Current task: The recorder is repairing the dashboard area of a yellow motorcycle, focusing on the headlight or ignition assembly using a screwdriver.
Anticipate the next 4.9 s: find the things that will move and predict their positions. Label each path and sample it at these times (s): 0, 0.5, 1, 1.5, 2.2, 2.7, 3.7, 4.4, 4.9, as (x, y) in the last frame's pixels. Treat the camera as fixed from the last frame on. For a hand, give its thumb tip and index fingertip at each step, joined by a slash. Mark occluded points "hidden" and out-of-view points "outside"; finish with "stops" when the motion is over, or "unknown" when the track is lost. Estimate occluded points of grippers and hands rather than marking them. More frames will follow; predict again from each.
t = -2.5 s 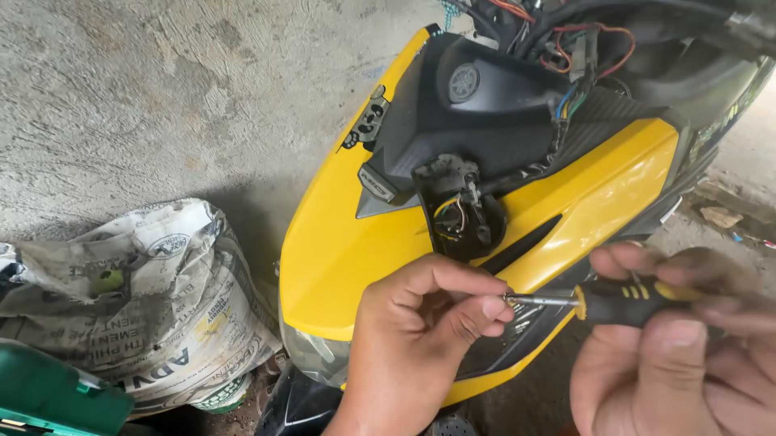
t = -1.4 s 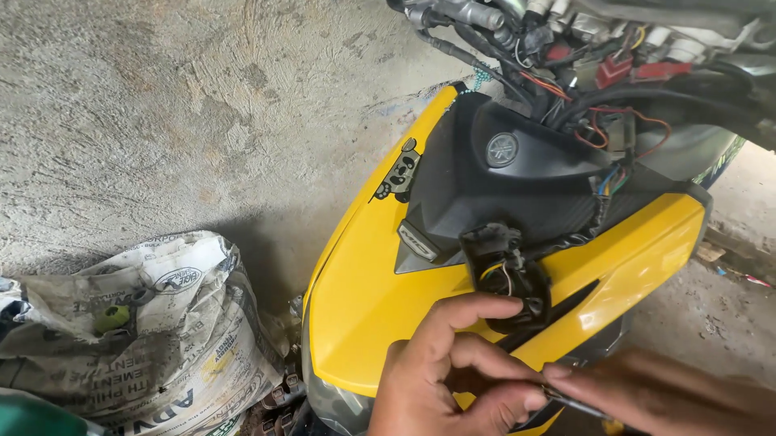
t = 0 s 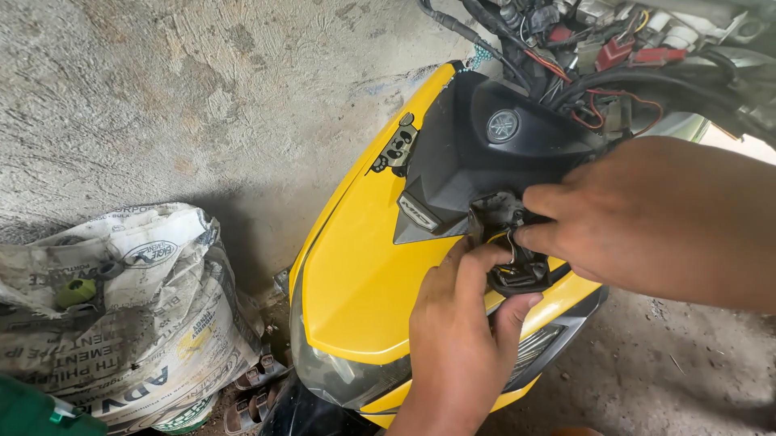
black and yellow screwdriver: hidden hidden hidden hidden (557, 221) (545, 226) hidden (532, 229) (551, 221)
left hand: (539, 296)/(496, 250) (545, 295)/(502, 261) (535, 298)/(505, 267) (536, 298)/(507, 269) (539, 297)/(503, 262) (540, 295)/(504, 259) (530, 290)/(502, 264) stops
right hand: (595, 258)/(547, 241) (593, 238)/(555, 230) (588, 239)/(570, 232) (558, 262)/(540, 231) (582, 236)/(546, 224) (567, 247)/(540, 226) (537, 252)/(531, 220) (555, 261)/(539, 224) (574, 257)/(543, 207)

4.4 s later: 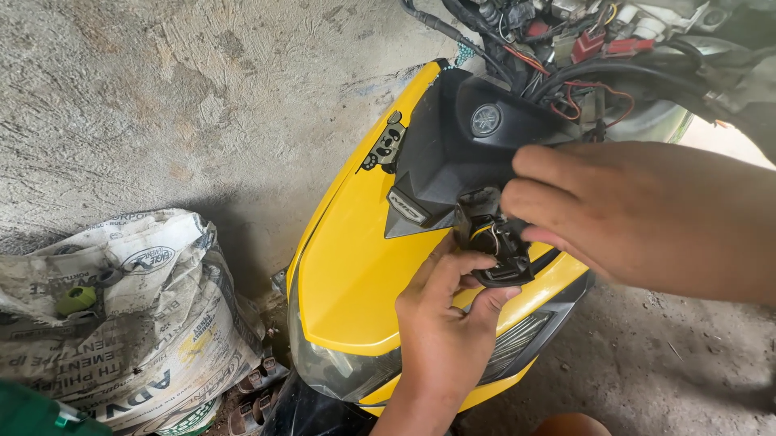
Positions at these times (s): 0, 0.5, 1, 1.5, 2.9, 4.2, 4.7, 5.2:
black and yellow screwdriver: (517, 225) (537, 217) (533, 214) (527, 221) hidden (518, 220) (520, 209) (505, 203)
right hand: (540, 256)/(523, 220) (560, 251)/(529, 203) (559, 239)/(536, 201) (553, 242)/(546, 215) (522, 246)/(536, 214) (534, 240)/(532, 207) (534, 247)/(527, 201) (531, 234)/(540, 202)

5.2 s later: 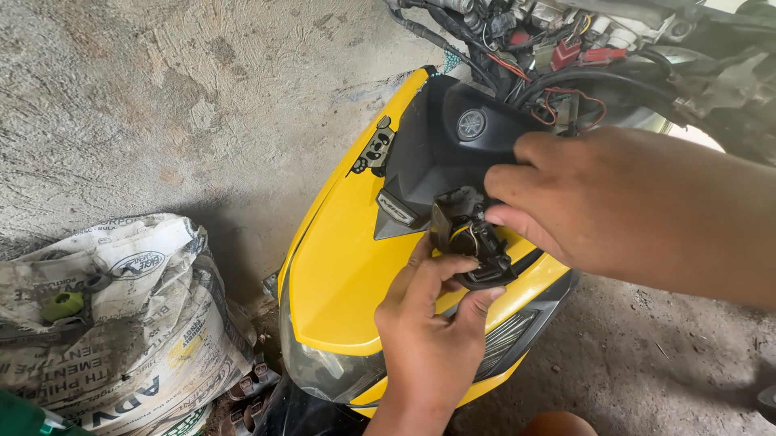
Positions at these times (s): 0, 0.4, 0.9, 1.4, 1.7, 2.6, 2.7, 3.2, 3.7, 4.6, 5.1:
black and yellow screwdriver: (492, 206) (501, 207) (512, 208) (506, 208) (505, 208) (502, 208) (502, 208) (499, 202) (499, 202) (498, 210) (496, 203)
left hand: (501, 288)/(468, 261) (503, 289)/(470, 262) (490, 280)/(463, 256) (494, 284)/(467, 258) (501, 286)/(470, 260) (495, 286)/(465, 260) (493, 283)/(464, 259) (493, 283)/(463, 257) (495, 283)/(464, 257) (488, 282)/(458, 257) (486, 280)/(460, 256)
right hand: (518, 236)/(526, 205) (513, 236)/(527, 198) (530, 237)/(535, 203) (514, 227)/(521, 200) (511, 225)/(520, 197) (511, 229)/(534, 205) (511, 241)/(517, 214) (512, 234)/(505, 202) (512, 233)/(470, 193) (513, 232)/(507, 213) (507, 232)/(511, 199)

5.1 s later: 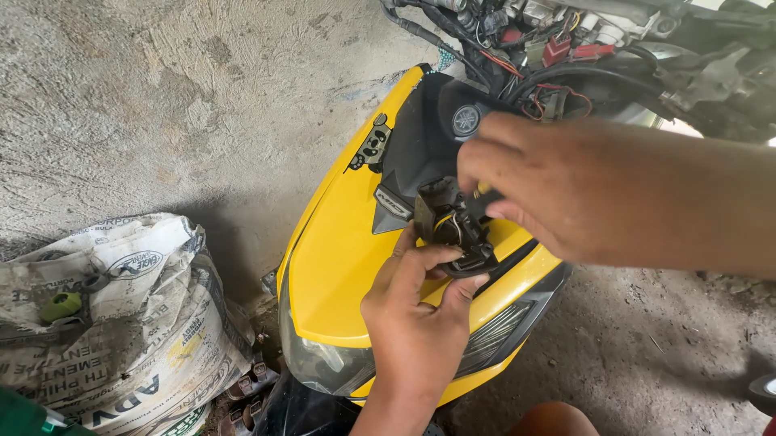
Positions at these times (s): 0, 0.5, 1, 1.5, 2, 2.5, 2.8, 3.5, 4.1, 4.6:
black and yellow screwdriver: (486, 197) (486, 197) (484, 193) (487, 188) (484, 186) (497, 178) (492, 185) (634, 205) (533, 296) (528, 280)
black switch housing with wires: (453, 226) (456, 227) (454, 225) (455, 226) (454, 226) (453, 225) (453, 222) (461, 223) (479, 220) (494, 205)
left hand: (479, 274)/(452, 251) (484, 278)/(454, 253) (482, 277)/(452, 250) (483, 275)/(454, 250) (484, 275)/(455, 252) (482, 274)/(452, 250) (483, 273)/(453, 249) (482, 275)/(458, 243) (494, 280)/(490, 241) (493, 253)/(472, 153)
right hand: (498, 226)/(500, 193) (494, 229)/(494, 196) (495, 221)/(486, 186) (486, 224)/(502, 185) (486, 224)/(504, 180) (471, 217)/(494, 172) (494, 216)/(489, 172) (565, 213)/(586, 194) (504, 255)/(497, 217) (504, 253)/(499, 207)

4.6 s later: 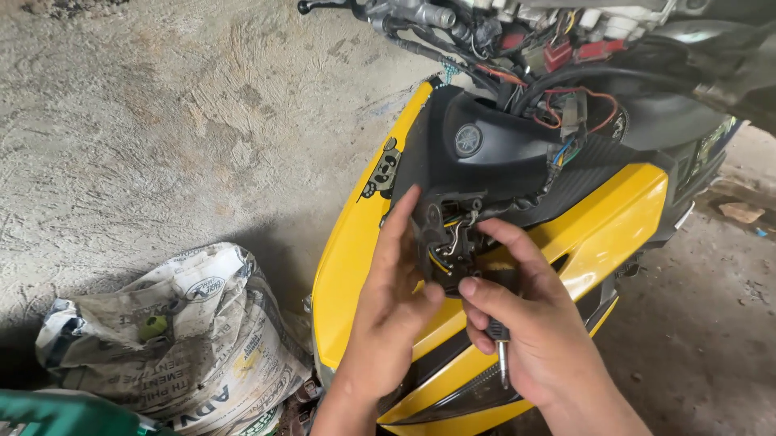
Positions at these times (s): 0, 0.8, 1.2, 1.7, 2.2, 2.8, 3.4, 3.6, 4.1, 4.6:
black and yellow screwdriver: (500, 315) (487, 289) (485, 297) (520, 205) (485, 199) (491, 207) (474, 184) (484, 185) (504, 170) (513, 165)
black switch housing with wires: (451, 240) (433, 235) (437, 234) (427, 224) (416, 216) (418, 220) (412, 209) (419, 209) (443, 210) (453, 210)
left hand: (436, 296)/(415, 193) (433, 281)/(388, 197) (431, 280)/(399, 195) (426, 261)/(396, 189) (406, 241)/(391, 211) (402, 245)/(389, 212) (392, 233)/(377, 208) (399, 237)/(376, 201) (430, 254)/(410, 242) (411, 251)/(413, 192)
right hand: (468, 288)/(474, 234) (455, 276)/(460, 230) (454, 278)/(464, 234) (472, 210)/(484, 153) (440, 193)/(458, 179) (448, 201)/(467, 196) (425, 209)/(431, 158) (434, 212)/(435, 159) (461, 183)/(457, 174) (463, 184)/(458, 183)

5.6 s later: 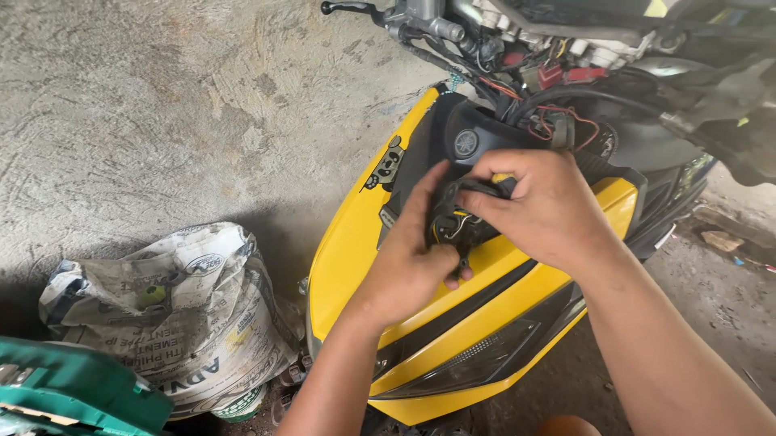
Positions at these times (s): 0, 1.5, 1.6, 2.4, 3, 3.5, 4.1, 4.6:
black and yellow screwdriver: (504, 183) (530, 262) (526, 253) (481, 260) (470, 253) (475, 238) (481, 232) (488, 238)
black switch housing with wires: (461, 220) (445, 237) (444, 239) (438, 240) stops
left hand: (448, 253)/(445, 166) (452, 266)/(430, 198) (449, 264)/(428, 200) (442, 269)/(423, 201) (441, 267)/(423, 201) (441, 267)/(424, 200) (439, 266)/(418, 197) (438, 269)/(418, 198)
right hand: (467, 197)/(471, 193) (509, 276)/(577, 265) (507, 269)/(574, 259) (463, 262)/(518, 272) (459, 259)/(493, 262) (487, 260)/(509, 235) (486, 244)/(518, 219) (480, 236)/(508, 221)

